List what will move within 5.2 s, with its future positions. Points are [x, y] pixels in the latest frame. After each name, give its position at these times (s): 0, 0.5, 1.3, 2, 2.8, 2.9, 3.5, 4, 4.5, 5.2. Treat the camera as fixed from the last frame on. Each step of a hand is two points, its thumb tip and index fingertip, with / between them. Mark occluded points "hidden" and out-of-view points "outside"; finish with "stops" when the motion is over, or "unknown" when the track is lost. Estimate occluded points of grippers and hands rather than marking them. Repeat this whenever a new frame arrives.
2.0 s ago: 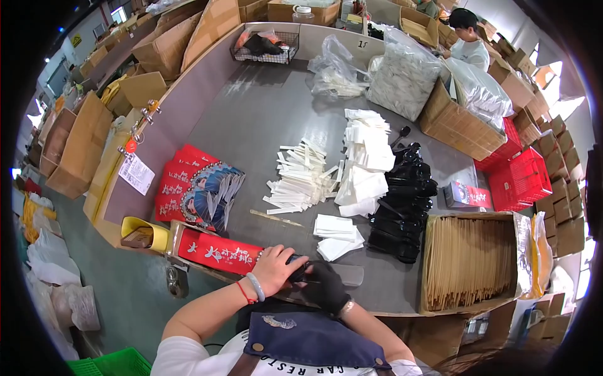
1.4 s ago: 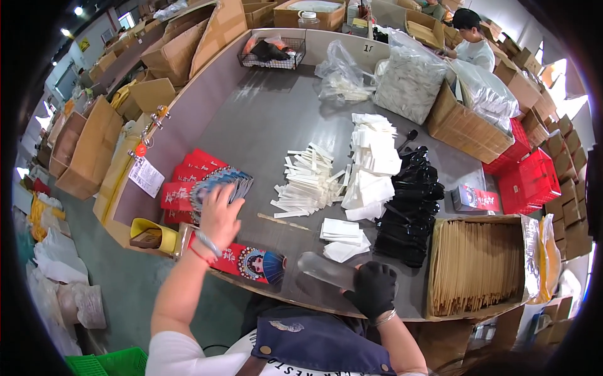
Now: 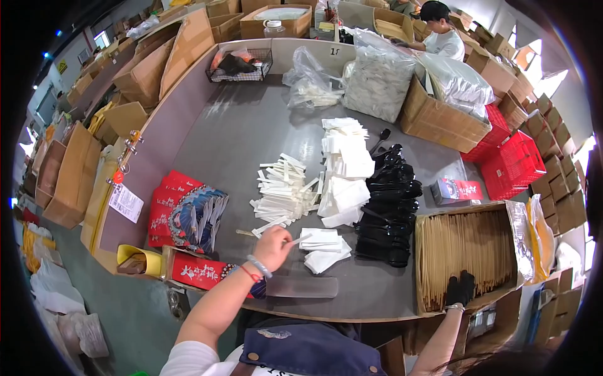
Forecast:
pair of wooden chopsticks: hidden [465, 243] [344, 251] [311, 266] [319, 278] [313, 278] [300, 269] [301, 270] [307, 287] [303, 294]
folded white napkin: [319, 239] [321, 238] [296, 286] [297, 289] [291, 288] [291, 288] [291, 288] [291, 288] [291, 288] hidden
black plastic spoon: hidden hidden hidden [358, 266] [310, 288] [310, 287] [304, 282] [304, 282] [309, 282] [293, 285]
left hand: [291, 245]/[287, 241] [306, 244]/[301, 232] [282, 291]/[282, 287] [278, 306]/[284, 297] [266, 304]/[265, 275] [265, 305]/[265, 274] [265, 303]/[265, 274] [265, 303]/[265, 274] [265, 303]/[266, 273] [288, 304]/[290, 277]
right hand: [456, 278]/[464, 273] [456, 271]/[458, 266] [372, 262]/[375, 256] [347, 275]/[347, 268] [338, 297]/[342, 286] [334, 299]/[339, 286] [320, 293]/[327, 281] [320, 292]/[326, 282] [341, 295]/[336, 284] [317, 297]/[312, 289]

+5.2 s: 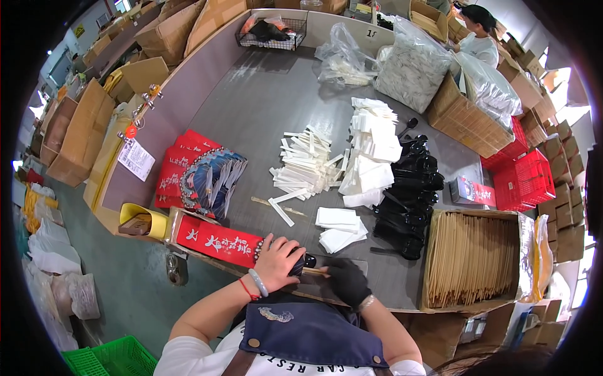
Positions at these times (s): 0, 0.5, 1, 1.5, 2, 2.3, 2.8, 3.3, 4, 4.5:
clear plastic loading scoop: [330, 267] [332, 264] [357, 271] [382, 288] [382, 288] [363, 278] [351, 271] [349, 276] [310, 273] [321, 275]
pile of red printed sleeves: [200, 175] [200, 175] [197, 170] [198, 172] [212, 152] [235, 110] [249, 93] stops
red printed sleeve: [236, 247] [237, 246] [197, 184] hidden hidden hidden hidden hidden hidden hidden
left hand: [295, 280]/[303, 251] [291, 275]/[306, 261] [214, 218]/[222, 182] [225, 214]/[203, 165] [245, 185]/[226, 142] [264, 139]/[248, 103] [286, 241]/[281, 227] [283, 257]/[268, 228] [283, 260]/[266, 230] [283, 200]/[280, 193]
right hand: [326, 276]/[323, 266] [317, 277]/[323, 257] [349, 284]/[362, 266] unknown

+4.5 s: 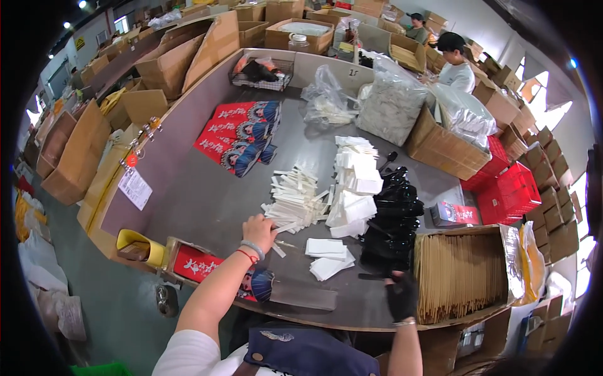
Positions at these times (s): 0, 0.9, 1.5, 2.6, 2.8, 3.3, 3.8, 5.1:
clear plastic loading scoop: [300, 296] [300, 296] [300, 296] [300, 296] [300, 296] [300, 296] [339, 285] [329, 292]
red printed sleeve: [222, 274] [222, 274] [222, 274] [222, 274] [226, 276] [236, 273] [229, 242] [201, 205]
pair of wooden chopsticks: hidden [472, 270] [365, 261] [312, 300] [302, 298] hidden hidden hidden
folded white napkin: [325, 248] [329, 247] [310, 286] [301, 296] [295, 296] hidden hidden hidden
black plastic spoon: hidden [386, 278] [382, 280] [316, 293] [306, 291] hidden hidden hidden
white wrapped toothpick: [284, 227] [319, 246] [307, 284] hidden hidden hidden hidden hidden
left hand: [276, 234]/[272, 228] [316, 254]/[313, 242] [299, 290]/[298, 279] [265, 306]/[269, 278] [270, 306]/[276, 278] [290, 305]/[301, 282] [261, 271]/[273, 264] [263, 251]/[267, 237]
right hand: [389, 284]/[396, 276] [464, 296]/[467, 294] [386, 283]/[389, 277] [342, 310]/[337, 297] [327, 306]/[321, 296] [299, 305]/[302, 294] [335, 306]/[347, 285] [375, 277]/[387, 268]

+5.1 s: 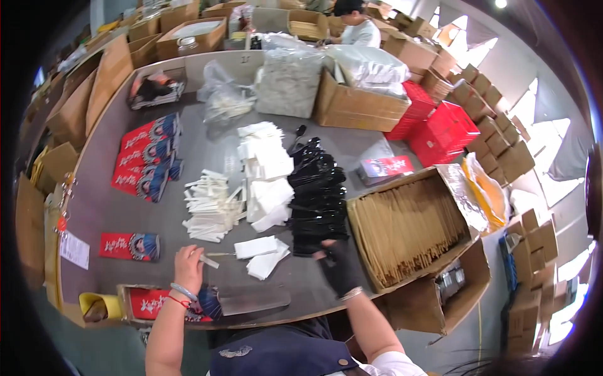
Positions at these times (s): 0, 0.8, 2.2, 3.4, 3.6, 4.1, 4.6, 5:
clear plastic loading scoop: [253, 301] [253, 301] [253, 301] [253, 301] [264, 295] [265, 293] [259, 302] [256, 298]
red printed sleeve: [171, 305] [171, 305] [171, 305] [184, 300] [183, 303] [133, 249] stops
pair of wooden chopsticks: hidden [411, 206] [268, 270] hidden hidden hidden hidden hidden
folded white napkin: [255, 247] [255, 247] [254, 300] hidden hidden hidden hidden hidden
white wrapped toothpick: [206, 260] [244, 254] hidden hidden hidden hidden hidden hidden
left hand: [204, 267]/[201, 253] [237, 260]/[233, 258] [246, 324]/[247, 308] [245, 312]/[247, 286] [244, 305]/[250, 297] [222, 299]/[202, 275] [230, 303]/[202, 277] [211, 256]/[205, 238]
right hand: [318, 259]/[327, 245] [404, 242]/[405, 238] [303, 275]/[301, 271] [257, 308]/[259, 294] [270, 310]/[267, 287] [281, 305]/[284, 283] [268, 313]/[271, 291] [305, 263]/[314, 244]

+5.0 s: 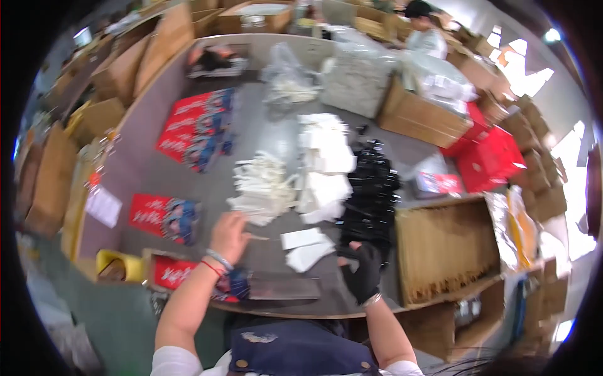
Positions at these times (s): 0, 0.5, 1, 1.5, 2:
left hand: [245, 239]/[242, 220] [237, 239]/[235, 239] [245, 246]/[245, 240] [249, 257]/[249, 252] [248, 260]/[247, 257]
right hand: [340, 263]/[353, 246] [442, 252]/[456, 247] [423, 262]/[434, 255] [427, 263]/[431, 265] [429, 265]/[432, 263]

